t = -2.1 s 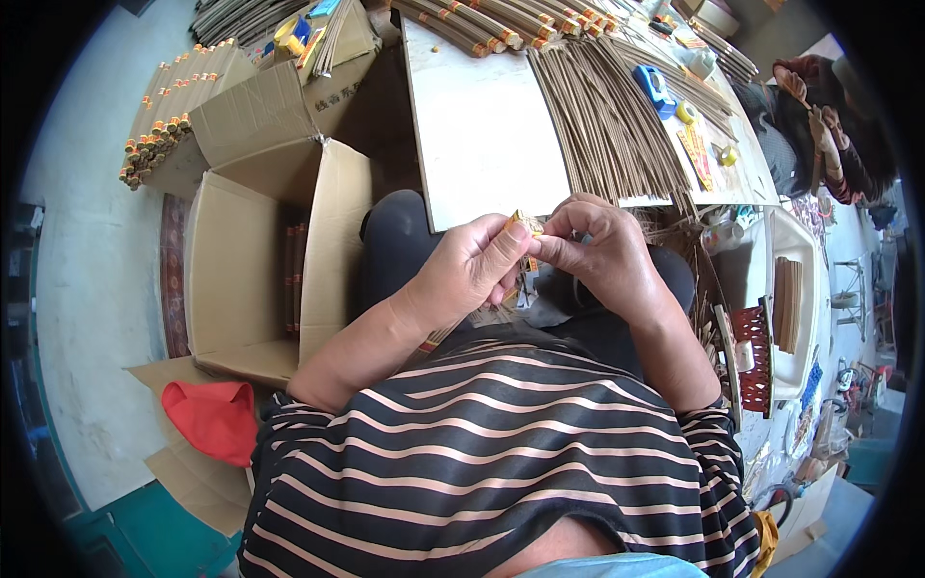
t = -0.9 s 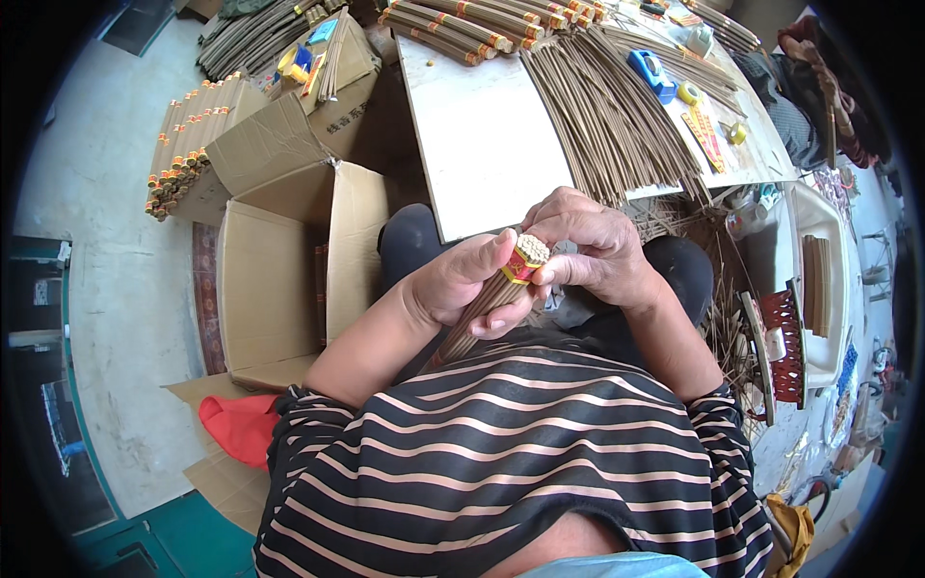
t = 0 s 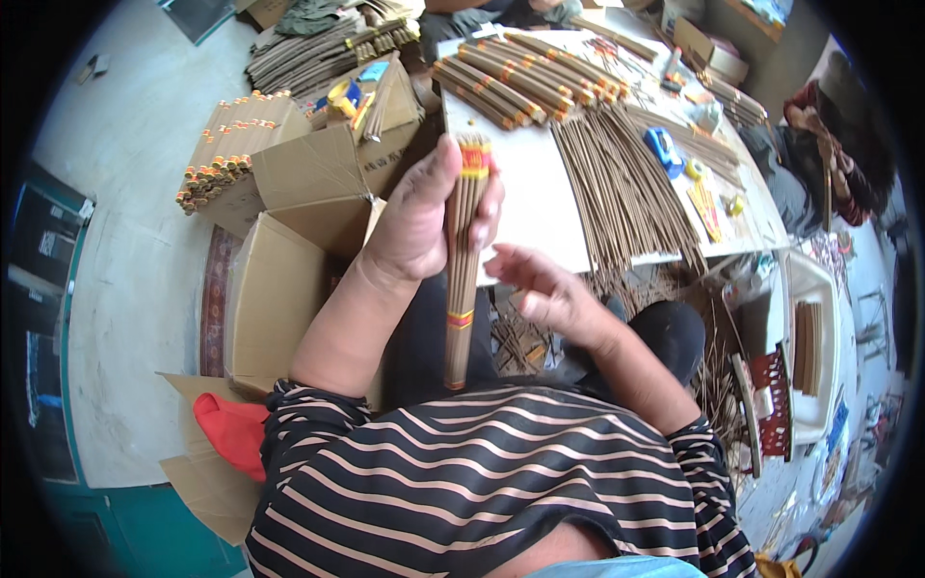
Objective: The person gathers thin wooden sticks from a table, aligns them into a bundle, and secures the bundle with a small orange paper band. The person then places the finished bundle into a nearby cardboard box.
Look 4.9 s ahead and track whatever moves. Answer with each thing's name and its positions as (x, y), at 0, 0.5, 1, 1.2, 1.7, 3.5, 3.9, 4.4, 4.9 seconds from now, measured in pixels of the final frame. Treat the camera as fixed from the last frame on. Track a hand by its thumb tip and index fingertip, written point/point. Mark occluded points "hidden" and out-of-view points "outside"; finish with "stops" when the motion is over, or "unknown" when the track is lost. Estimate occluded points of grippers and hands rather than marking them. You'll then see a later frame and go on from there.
stick bundle with orange bands: (462, 267) (467, 253) (399, 220) (385, 224) (340, 223) hidden hidden hidden hidden
bunch of loose thin wooden sticks: hidden hidden hidden hidden hidden hidden hidden (607, 194) (628, 188)
left hand: (437, 134)/(496, 166) (368, 118)/(406, 129) (330, 161)/(353, 170) (342, 180)/(361, 186) (307, 191)/(321, 192) (354, 301)/(353, 300) (316, 205)/(314, 196) (568, 211)/(566, 207) (574, 213)/(577, 212)
right hand: (520, 306)/(496, 248) (482, 298)/(483, 310) (497, 251)/(466, 286) (476, 258)/(452, 284) (423, 268)/(419, 284) (401, 319)/(397, 317) (490, 249)/(494, 235) (589, 234)/(633, 217) (622, 223)/(633, 218)

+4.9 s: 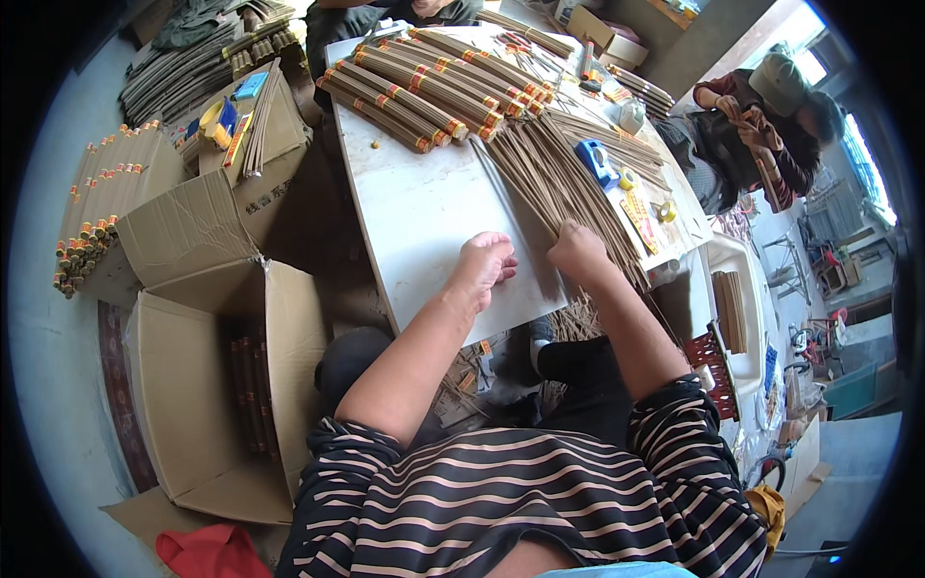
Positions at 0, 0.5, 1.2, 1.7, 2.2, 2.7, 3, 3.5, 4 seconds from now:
bunch of loose thin wooden sticks: (561, 207) (566, 212) (529, 259) (523, 160) (513, 188) (469, 178) (489, 287) (484, 302) (477, 322)
left hand: (511, 247)/(510, 242) (516, 251)/(515, 245) (526, 226)/(519, 212) (590, 174)/(577, 124) (585, 180)/(573, 137) (522, 102)/(504, 111) (470, 138)/(465, 165) (503, 266)/(493, 246) (505, 343)/(498, 295)
right hand: (558, 246)/(567, 238) (573, 248)/(575, 242) (547, 316)/(549, 307) (475, 243)/(480, 224) (468, 239)/(466, 214) (467, 270)/(480, 255) (499, 371)/(495, 356) (497, 379)/(499, 367) (500, 398)/(496, 379)

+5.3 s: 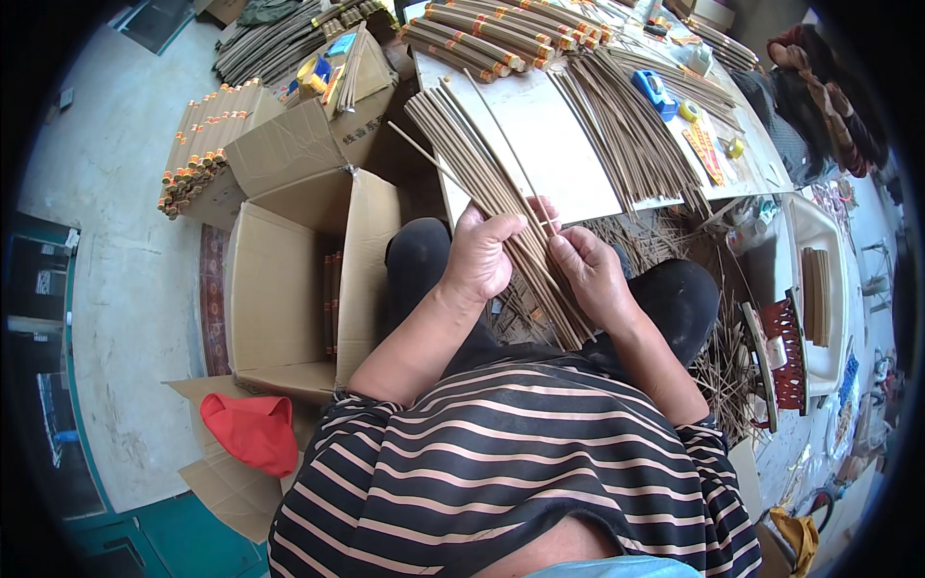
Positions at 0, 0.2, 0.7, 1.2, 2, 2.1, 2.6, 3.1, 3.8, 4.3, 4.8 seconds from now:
left hand: (522, 222)/(536, 192) (524, 223)/(537, 192) (526, 233)/(539, 190) (528, 215)/(540, 193) (525, 216)/(537, 196) (526, 218)/(540, 199) (521, 227)/(540, 196) (513, 238)/(541, 193) (516, 231)/(544, 189) (511, 236)/(541, 183) (513, 241)/(541, 189)
right hand: (552, 240)/(550, 249) (555, 240)/(552, 249) (553, 243)/(547, 251) (554, 243)/(550, 253) (552, 247)/(550, 257) (552, 247)/(551, 257) (552, 252)/(547, 261) (553, 255)/(544, 261) (548, 251)/(537, 259) (541, 262)/(536, 259) (539, 267)/(534, 262)

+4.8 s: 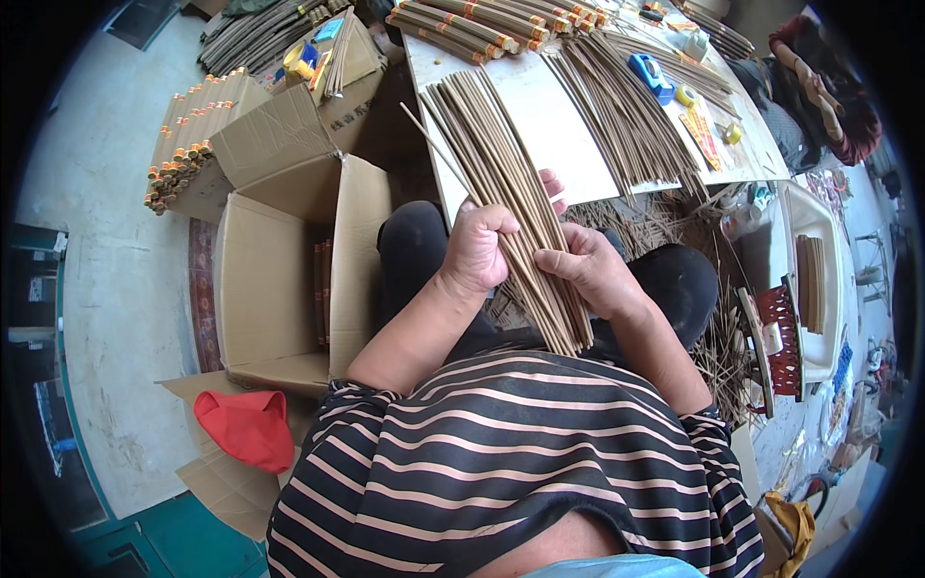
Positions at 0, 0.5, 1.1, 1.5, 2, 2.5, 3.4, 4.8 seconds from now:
bunch of loose thin wooden sticks: (516, 211) (518, 210) (510, 211) (480, 198) (474, 196) (435, 184) (516, 218) (528, 218)
left hand: (511, 225)/(539, 172) (510, 224)/(540, 171) (515, 191)/(516, 163) (498, 185)/(501, 166) (494, 187)/(504, 177) (434, 160)/(426, 144) (513, 216)/(535, 175) (511, 236)/(549, 182)
right hand: (538, 252)/(532, 246) (537, 260)/(526, 244) (528, 251)/(525, 237) (536, 254)/(531, 245) (528, 254)/(531, 247) (727, 312)/(731, 306) (548, 245)/(536, 247) (549, 259)/(537, 247)

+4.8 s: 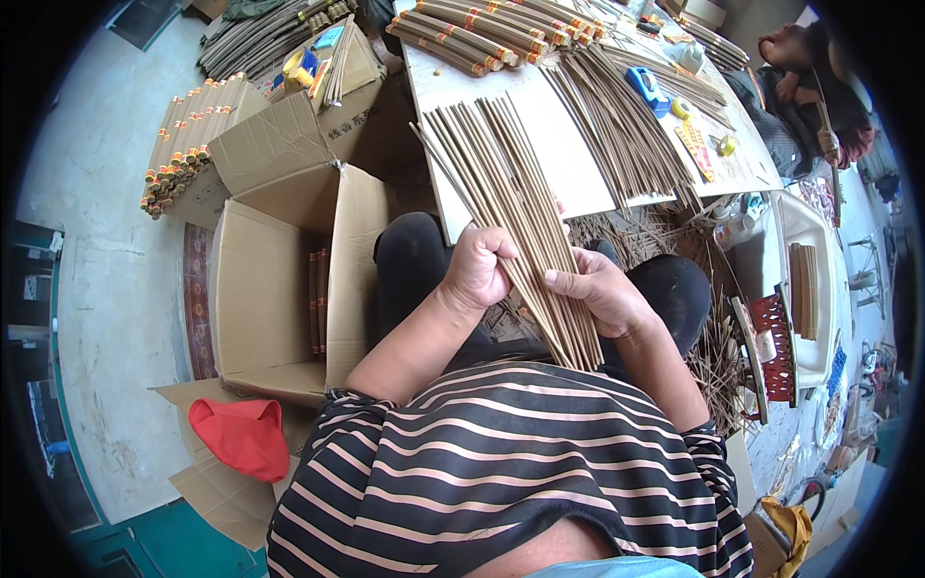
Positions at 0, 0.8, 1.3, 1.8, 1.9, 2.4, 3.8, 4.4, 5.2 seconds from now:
bunch of loose thin wooden sticks: (526, 231) (529, 224) (533, 215) (505, 128) (483, 99) (503, 94) (498, 168) (524, 171) (492, 133)
left hand: (509, 249)/(547, 196) (516, 241)/(543, 203) (543, 197)/(554, 191) (515, 100)/(509, 89) (507, 74)/(499, 70) (538, 87)/(526, 84) (493, 116)/(487, 128) (524, 132)/(530, 136) (501, 100)/(502, 101)
right hand: (547, 272)/(535, 260) (553, 266)/(538, 256) (546, 256)/(531, 252) (510, 221)/(520, 207) (505, 196)/(516, 180) (495, 144)/(500, 112) (603, 171)/(618, 172) (609, 165)/(619, 173) (547, 182)/(553, 195)

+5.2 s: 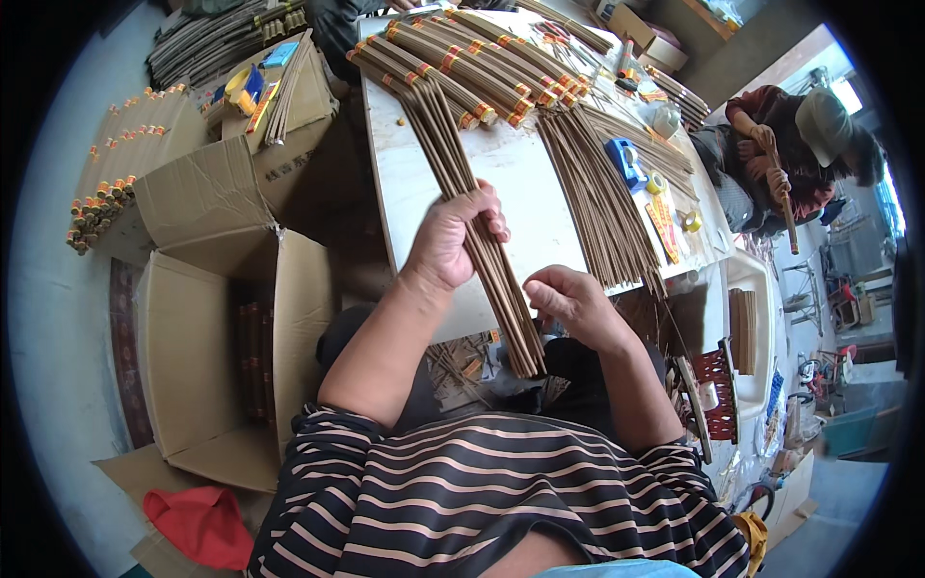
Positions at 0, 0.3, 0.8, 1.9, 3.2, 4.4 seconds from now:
bunch of loose thin wooden sticks: (477, 231) (531, 130) (527, 164) (478, 245) (477, 250) (469, 249)
left hand: (493, 191)/(492, 191) (579, 167)/(568, 155) (566, 169)/(550, 148) (484, 185)/(477, 184) (485, 198)/(473, 197) (468, 179)/(463, 195)
right hand: (529, 288)/(528, 294) (555, 294)/(548, 302) (556, 303)/(548, 309) (481, 322)/(486, 318) stops

